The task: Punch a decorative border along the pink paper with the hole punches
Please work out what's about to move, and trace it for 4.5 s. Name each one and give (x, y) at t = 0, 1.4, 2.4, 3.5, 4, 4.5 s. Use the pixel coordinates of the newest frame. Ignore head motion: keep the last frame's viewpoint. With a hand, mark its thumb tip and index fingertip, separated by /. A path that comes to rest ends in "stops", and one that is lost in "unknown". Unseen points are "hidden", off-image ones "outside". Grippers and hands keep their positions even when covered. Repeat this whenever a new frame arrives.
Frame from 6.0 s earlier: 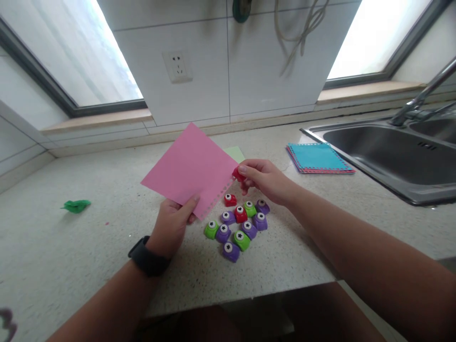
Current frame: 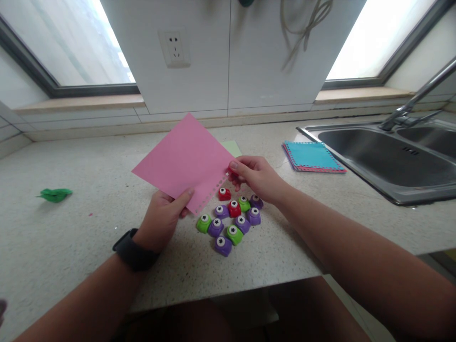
pink paper sheet: (186, 162) (185, 164) (185, 162) hidden hidden (185, 227)
red craft punch: (232, 170) (237, 165) (235, 164) (236, 181) (229, 190) (230, 188)
right hand: (229, 162)/(226, 174) (236, 153)/(233, 169) (234, 160)/(231, 168) (235, 187)/(223, 176) (232, 192)/(215, 188) (236, 195)/(214, 187)

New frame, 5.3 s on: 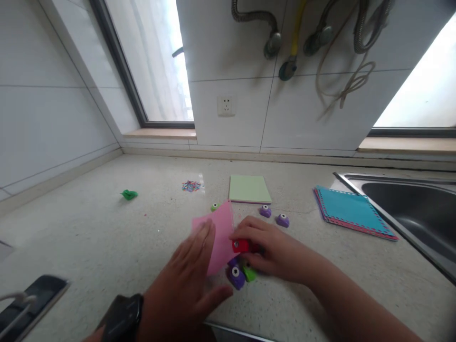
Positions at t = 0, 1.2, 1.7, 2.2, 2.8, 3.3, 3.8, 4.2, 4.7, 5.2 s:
pink paper sheet: (217, 237) (218, 292) hidden hidden hidden hidden hidden hidden hidden hidden
red craft punch: (241, 245) (305, 248) (309, 253) stops
left hand: (223, 285)/(218, 230) (190, 329)/(210, 315) unknown
right hand: (247, 256)/(229, 244) (306, 257)/(303, 242) unknown

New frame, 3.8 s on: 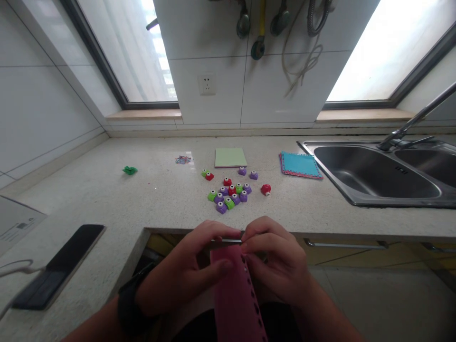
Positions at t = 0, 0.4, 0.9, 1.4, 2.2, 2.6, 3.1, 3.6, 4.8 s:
pink paper sheet: (234, 297) (239, 283) (235, 304) (241, 287) (211, 261) (220, 253) (239, 223) (250, 196) (212, 180)
left hand: (232, 266)/(242, 236) (226, 254)/(231, 250) (228, 248)/(227, 252) (223, 231)/(228, 237) (233, 226)/(223, 221) (243, 229)/(233, 215) (215, 219)/(203, 216) (233, 221)/(255, 221) (205, 185)/(205, 186)
right hand: (245, 256)/(241, 254) (233, 255)/(232, 256) (230, 254)/(230, 255) (260, 204)/(260, 204) (266, 201)/(261, 201) (236, 217)/(238, 226) (256, 193)/(258, 204) (284, 197)/(282, 210) (265, 191)/(258, 185)

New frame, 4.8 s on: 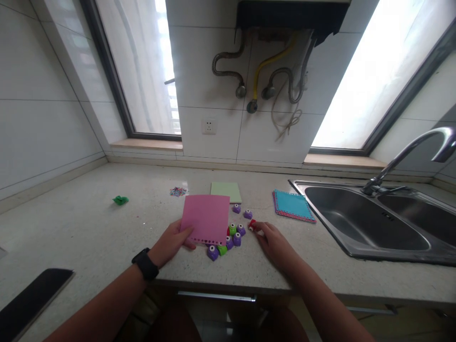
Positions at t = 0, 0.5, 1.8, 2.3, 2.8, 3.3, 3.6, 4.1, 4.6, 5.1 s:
pink paper sheet: (205, 219) (195, 205) (200, 206) (199, 207) (198, 206) stops
red craft punch: (253, 225) (243, 217) (243, 217) (243, 217) (243, 217) (243, 217) (243, 217) (243, 217) hidden hidden
green craft punch: (233, 230) (233, 230) (233, 230) (233, 230) (233, 230) (233, 230) (233, 229) (235, 206) (233, 206) (227, 211)
left hand: (197, 225)/(197, 225) (190, 215)/(191, 212) stops
right hand: (259, 234)/(252, 226) (258, 210)/(254, 207) (251, 195)/(249, 195) (248, 198)/(245, 201) (245, 199)/(243, 199) (235, 220)/(234, 217) (232, 231)/(231, 226) (235, 207)/(236, 201) (231, 211)/(227, 203) (227, 212)/(225, 208)

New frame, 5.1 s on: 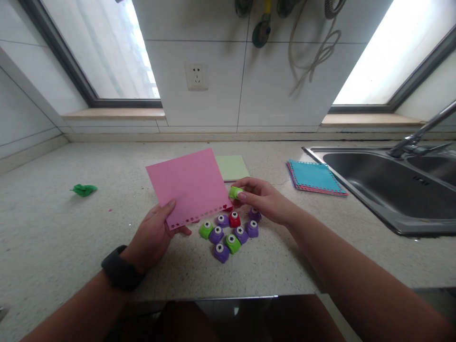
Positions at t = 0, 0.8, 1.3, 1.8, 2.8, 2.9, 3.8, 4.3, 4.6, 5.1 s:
green craft punch: (236, 193) (236, 194) (234, 198) (232, 200) (230, 203) stops
right hand: (238, 196)/(233, 189) (236, 196)/(234, 190) (233, 201)/(227, 193) (230, 204)/(227, 201) (229, 208)/(225, 204) (228, 208)/(226, 205) (227, 207)/(228, 209) (227, 208)/(227, 210) (226, 209)/(229, 211) (226, 209)/(231, 209)

